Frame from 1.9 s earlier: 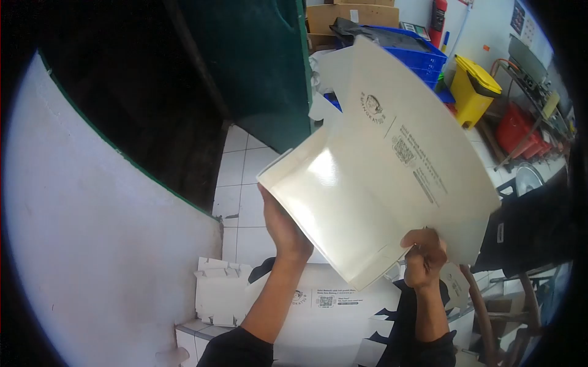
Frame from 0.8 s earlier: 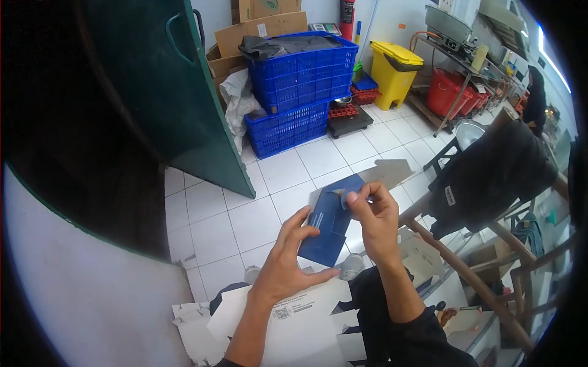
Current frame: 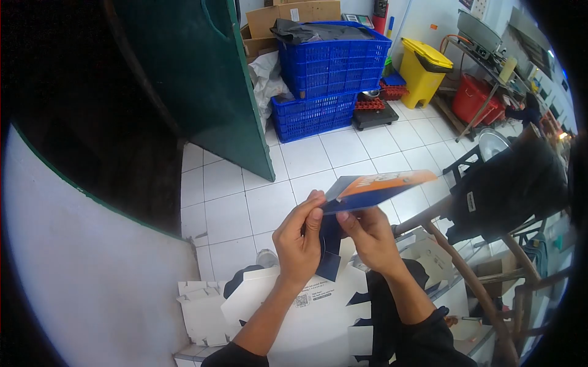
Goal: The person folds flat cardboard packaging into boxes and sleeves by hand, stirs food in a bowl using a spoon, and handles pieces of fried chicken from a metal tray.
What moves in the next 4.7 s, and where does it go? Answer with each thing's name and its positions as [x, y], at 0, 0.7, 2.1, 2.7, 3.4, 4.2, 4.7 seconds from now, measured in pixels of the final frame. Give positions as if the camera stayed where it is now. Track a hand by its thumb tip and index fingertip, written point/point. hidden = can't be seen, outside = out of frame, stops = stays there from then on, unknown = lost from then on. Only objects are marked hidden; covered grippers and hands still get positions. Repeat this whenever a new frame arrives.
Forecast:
orange and navy cardboard food box: [351, 209] [351, 215] [337, 186] [344, 231] [343, 203] [433, 252] [424, 256]
left hand: [323, 212]/[321, 196] [342, 231]/[331, 187] [296, 216]/[275, 188] [293, 199]/[282, 179] [295, 213]/[285, 196] [300, 257]/[291, 223] [224, 307]/[211, 288]
right hand: [341, 217]/[338, 204] [359, 203]/[362, 191] [411, 175]/[416, 164] [401, 199]/[395, 169] [400, 191]/[399, 158] [435, 260]/[436, 260] [420, 266]/[426, 267]

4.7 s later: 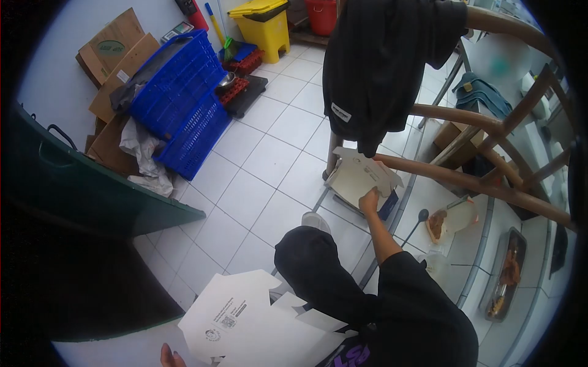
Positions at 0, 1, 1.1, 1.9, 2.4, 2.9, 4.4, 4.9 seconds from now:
orange and navy cardboard food box: [361, 182] [341, 184] stops
flat white cardboard box blank: [257, 330] [257, 330] [253, 337] [257, 336] [223, 348] [123, 257] [131, 252] [137, 266]
left hand: [176, 355]/[166, 347] outside outside outside outside [137, 344]/[138, 313] [146, 299]/[152, 278] [138, 302]/[147, 281]
right hand: [364, 194]/[371, 190] [331, 328]/[319, 314] [331, 328]/[320, 316] [332, 329]/[317, 313] [315, 326]/[309, 302] [162, 274]/[152, 244] [182, 259]/[181, 241] [192, 287]/[162, 269]

